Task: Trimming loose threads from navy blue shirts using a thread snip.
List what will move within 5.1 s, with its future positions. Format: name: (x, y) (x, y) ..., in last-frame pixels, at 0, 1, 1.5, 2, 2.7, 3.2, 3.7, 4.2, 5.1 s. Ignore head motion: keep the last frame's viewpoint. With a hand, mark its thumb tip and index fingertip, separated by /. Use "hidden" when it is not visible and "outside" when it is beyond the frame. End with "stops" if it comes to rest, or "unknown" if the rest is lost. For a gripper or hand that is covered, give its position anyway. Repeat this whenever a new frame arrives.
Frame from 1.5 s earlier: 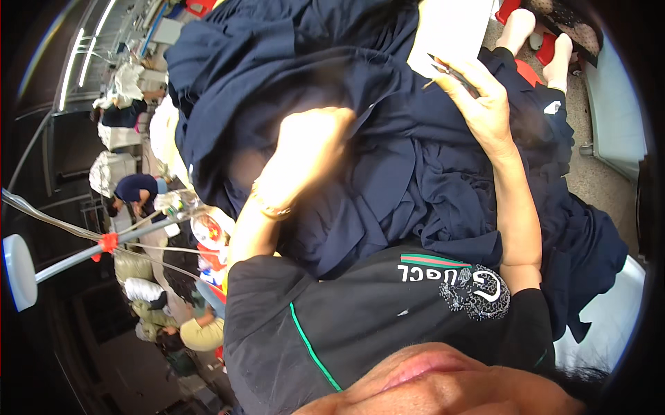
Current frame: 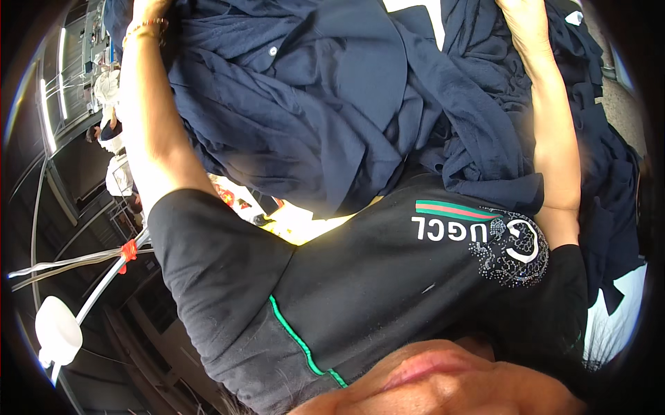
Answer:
thread snip: hidden (408, 24) (372, 33) (366, 25) outside outside outside (315, 12) hidden
navy blue button shirt: (312, 99) (350, 101) (357, 107) (365, 106) (366, 118) (369, 90) (360, 92) (340, 104) (329, 94)
left hand: outside (298, 35)/(305, 33) (314, 51)/(319, 34) (319, 44)/(319, 28) (317, 30)/(319, 13) (287, 13)/(297, 3) (277, 28)/(290, 28) (274, 30)/(288, 28) (275, 57)/(254, 39)
right hand: outside (394, 40)/(375, 6) (368, 44)/(342, 12) (368, 37)/(332, 6) (372, 11)/outside outside outside (326, 22)/(290, 7) outside

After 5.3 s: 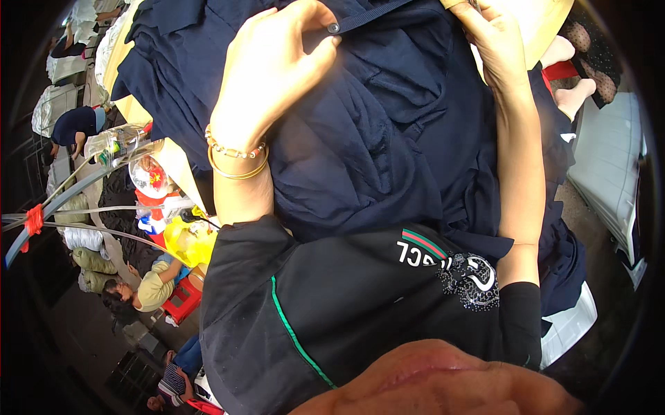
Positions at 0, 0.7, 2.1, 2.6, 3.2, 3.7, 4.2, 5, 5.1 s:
thread snip: hidden (434, 19) (371, 31) (461, 103) (419, 96) (357, 92) (393, 99) (428, 173) (433, 185)
navy blue button shirt: (369, 114) (355, 122) (344, 128) (348, 113) (260, 48) (291, 64) (288, 64) (256, 17) (242, 20)
left hand: (327, 42)/(324, 21) (308, 42)/(313, 32) (315, 44)/(319, 34) (270, 21)/(264, 10) unknown
right hand: outside/(453, 12) (399, 13)/(414, 5) (367, 39)/(371, 16) (436, 130)/(454, 110) outside (337, 149)/(387, 121) (388, 107)/(404, 91) (359, 53)/(381, 51) (373, 233)/(394, 186)

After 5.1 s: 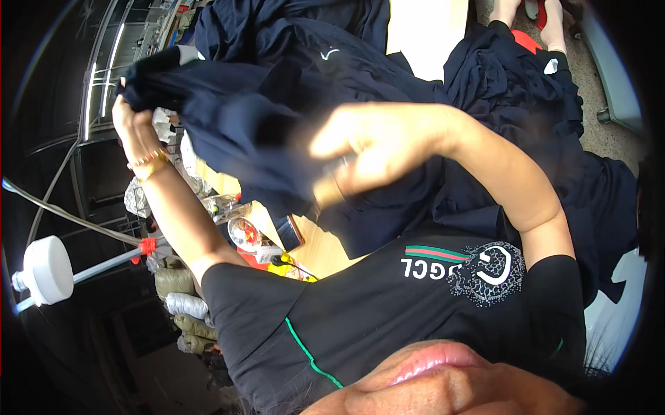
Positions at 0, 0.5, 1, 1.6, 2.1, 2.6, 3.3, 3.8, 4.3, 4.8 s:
thread snip: (419, 178) (447, 208) (508, 71) (483, 77) (462, 83) (460, 91) (413, 112) (400, 114) (421, 98) (440, 84)
navy blue button shirt: (265, 119) (294, 134) (366, 131) (373, 153) (383, 154) (383, 152) (380, 165) (378, 165) (393, 156) (386, 147)
left hand: (130, 75)/(139, 67) (55, 98)/(44, 105) outside (278, 204)/(290, 207) (364, 121)/(356, 110) (351, 121)/(352, 92) (362, 130)/(350, 95) (361, 128)/(351, 95) (379, 120)/(376, 81) (356, 110)/(356, 103)
right hand: (322, 199)/(347, 177) (445, 244)/(458, 222) (478, 71)/(484, 79) (487, 130)/(473, 108) (434, 101)/(427, 83) (439, 106)/(435, 96) (403, 131)/(391, 106) (392, 127)/(379, 108) (421, 78)/(414, 64) (418, 91)/(415, 69)

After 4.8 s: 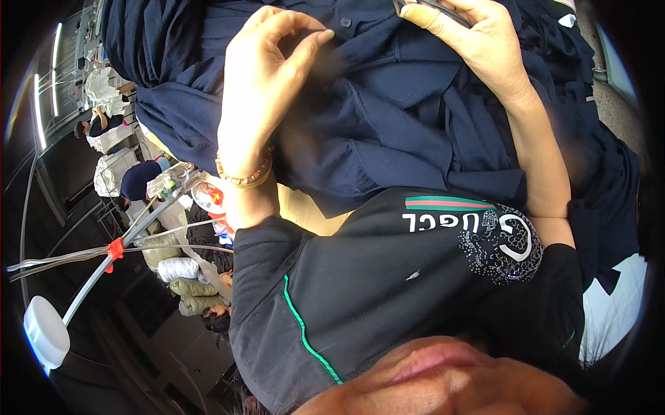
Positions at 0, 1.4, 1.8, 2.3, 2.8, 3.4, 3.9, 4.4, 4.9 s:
thread snip: (436, 9) (402, 21) (399, 20) (394, 19) hidden hidden hidden (409, 9) (384, 7)
navy blue button shirt: (359, 88) (359, 92) (359, 96) (359, 100) (360, 102) (385, 89) (392, 89) (376, 94) (375, 99)
left hand: (314, 42)/(314, 33) outside (289, 5)/(295, 0) (293, 10)/outside (309, 6)/(312, 2) (333, 48)/(324, 14) (364, 48)/(344, 13) (309, 39)/(310, 20) (316, 38)/(317, 19)
right hand: (404, 15)/outside (393, 27)/outside (402, 10)/outside (391, 25)/outside (395, 16)/outside outside outside (394, 23)/outside (382, 27)/(357, 2)

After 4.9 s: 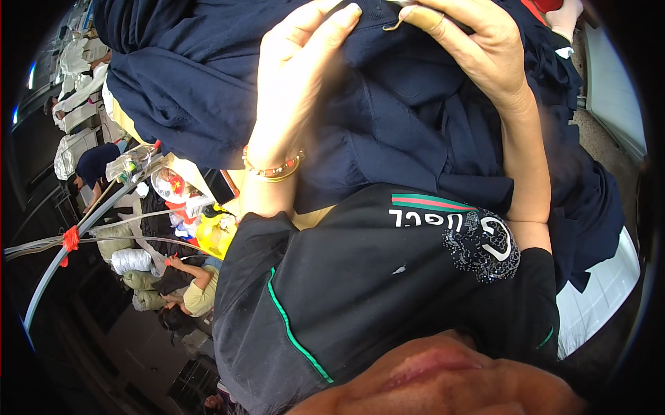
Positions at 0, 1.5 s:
thread snip: (414, 5) (356, 16)
navy blue button shirt: (374, 93) (339, 103)
left hand: (326, 20)/(331, 3) (312, 48)/(316, 18)
right hand: (405, 23)/outside (348, 24)/outside

